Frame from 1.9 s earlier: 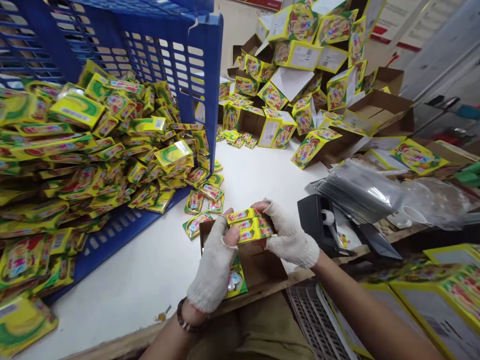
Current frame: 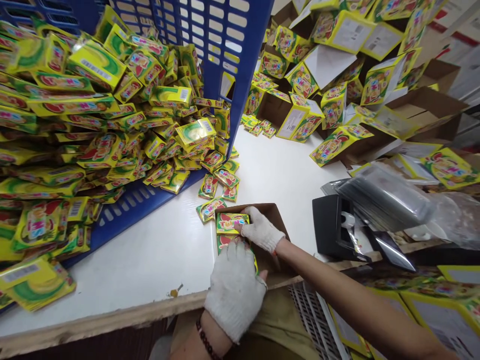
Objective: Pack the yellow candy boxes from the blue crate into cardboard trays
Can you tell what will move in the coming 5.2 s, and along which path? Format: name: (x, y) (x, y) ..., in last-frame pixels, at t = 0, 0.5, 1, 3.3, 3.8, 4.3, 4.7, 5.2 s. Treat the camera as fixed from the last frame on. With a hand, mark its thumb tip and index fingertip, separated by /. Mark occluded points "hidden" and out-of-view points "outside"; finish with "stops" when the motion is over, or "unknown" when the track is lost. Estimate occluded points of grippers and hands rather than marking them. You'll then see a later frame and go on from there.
stack of yellow candy boxes: hidden hidden hidden hidden (201, 198) (259, 212) (224, 222) (264, 217)
yellow candy box: hidden hidden hidden hidden hidden hidden (216, 198) (193, 208)
right hand: (237, 226)/(241, 216) (238, 227)/(236, 224) (233, 227)/(231, 228) (246, 222)/(245, 217) (257, 222)/(252, 206) (256, 209)/(247, 203) (234, 220)/(227, 215) (263, 223)/(261, 197)

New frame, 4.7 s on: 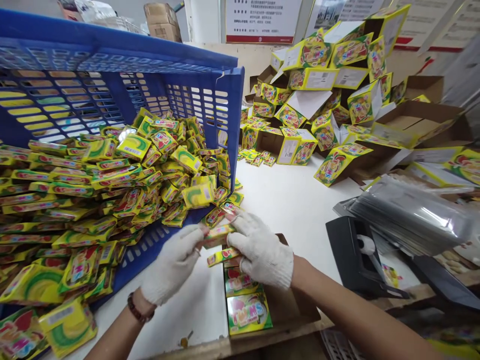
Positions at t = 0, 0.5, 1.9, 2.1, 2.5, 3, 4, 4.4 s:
stack of yellow candy boxes: (223, 256) (264, 248) (311, 254) (309, 251) (314, 252) (293, 294) (284, 305) (286, 302)
yellow candy box: (217, 233) (203, 243) (198, 267) (198, 267) (198, 267) (198, 267) (198, 267) (194, 259)
left hand: (196, 239)/(208, 233) (208, 243)/(201, 236) (261, 273)/(260, 260) (266, 282)/(266, 266) (272, 305)/(277, 293) (268, 338)/(265, 318) (258, 327)/(263, 306) (191, 266)/(191, 246)
right hand: (237, 253)/(230, 248) (265, 254)/(263, 227) (311, 266)/(311, 244) (305, 266)/(307, 246) (308, 262)/(309, 242) (284, 302)/(277, 289) (281, 310)/(275, 294) (255, 275)/(253, 266)

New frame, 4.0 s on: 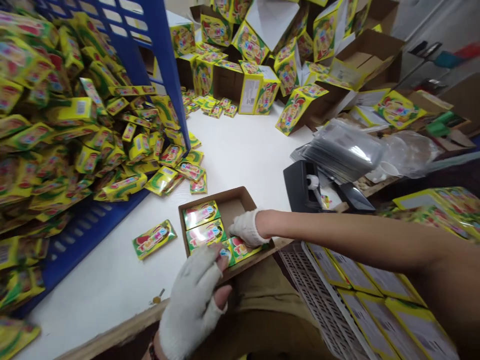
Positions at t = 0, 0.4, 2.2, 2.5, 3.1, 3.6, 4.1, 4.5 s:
yellow candy box: (155, 239) (145, 234) (152, 209) stops
stack of yellow candy boxes: hidden hidden (201, 172) (202, 170) (217, 166) (238, 222) stops
left hand: (219, 274)/(223, 256) (142, 243)/(136, 222) (190, 169)/(189, 164) (201, 171)/(199, 166) (205, 202)/(208, 205) (228, 262)/(224, 244) (230, 261)/(222, 251) (229, 259)/(221, 253)
right hand: (242, 251)/(237, 240) (214, 232)/(213, 224) (209, 188)/(207, 169) (204, 187)/(202, 169) (215, 183)/(207, 168) (242, 229)/(230, 222) (237, 227)/(229, 223) (238, 224)/(226, 221)

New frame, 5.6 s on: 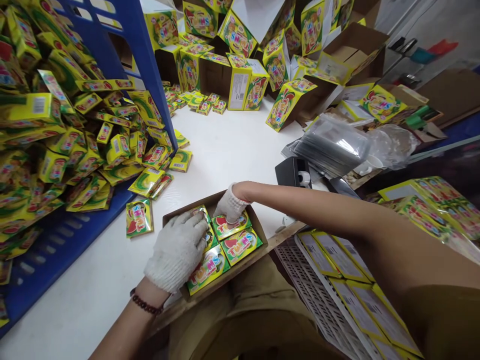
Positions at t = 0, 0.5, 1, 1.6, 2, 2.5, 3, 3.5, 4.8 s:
yellow candy box: (139, 217) (139, 217) (133, 218) (210, 198) (218, 205) (220, 207) (221, 209) hidden hidden
stack of yellow candy boxes: (231, 223) (226, 232) (229, 227) stops
yellow candy boxes: hidden hidden (147, 185) (147, 185) (147, 185) (147, 185) (151, 180) (218, 188) (223, 207)
left hand: (201, 235)/(206, 229) (180, 223)/(182, 216) (144, 222)/(120, 213) (188, 221)/(183, 195) (203, 221)/(207, 222) (242, 217)/(239, 211) (158, 188)/(150, 185) (199, 184)/(201, 183) (187, 181)/(184, 185)
right hand: (236, 228)/(226, 230) (218, 236)/(216, 228) (220, 248)/(209, 225) (220, 192)/(221, 185) (224, 199)/(224, 192) (237, 199)/(232, 202) (239, 200)/(234, 200) (229, 185)/(227, 180) (241, 199)/(235, 193)

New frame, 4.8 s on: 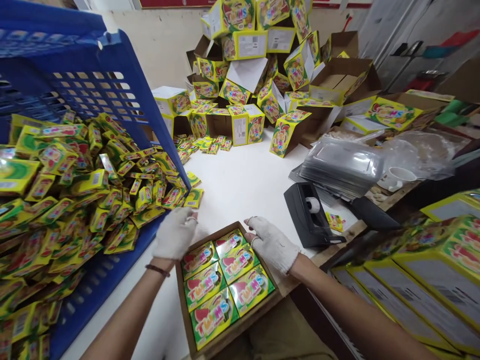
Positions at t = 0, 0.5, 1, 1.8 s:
yellow candy box: hidden (173, 230) (231, 223) (223, 249)
left hand: (196, 219)/(195, 223) (174, 235)/(166, 230) (209, 238)/(198, 222) (226, 278)/(228, 282)
right hand: (248, 234)/(241, 227) (244, 227)/(237, 222) (233, 225)/(231, 209) (226, 252)/(227, 243)

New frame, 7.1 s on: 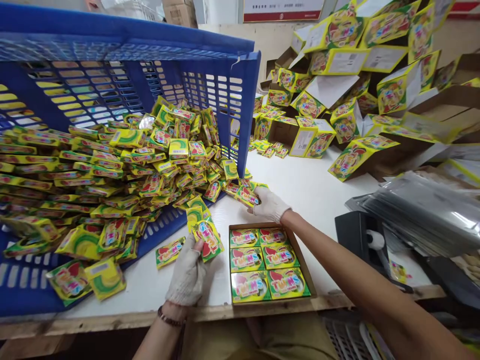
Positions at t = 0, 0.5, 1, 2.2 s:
yellow candy box: (207, 240) (233, 232) (249, 284) (252, 285)
yellow candy box: (247, 196) (239, 237) hidden hidden
yellow candy box: (170, 252) (170, 252) (170, 252) (252, 248)
left hand: (204, 236)/(202, 225) (234, 232)/(235, 225) (222, 257)/(224, 244) (208, 215)/(188, 203)
right hand: (248, 211)/(251, 199) (241, 236)/(238, 226) (252, 269)/(253, 276) (261, 238)/(260, 236)

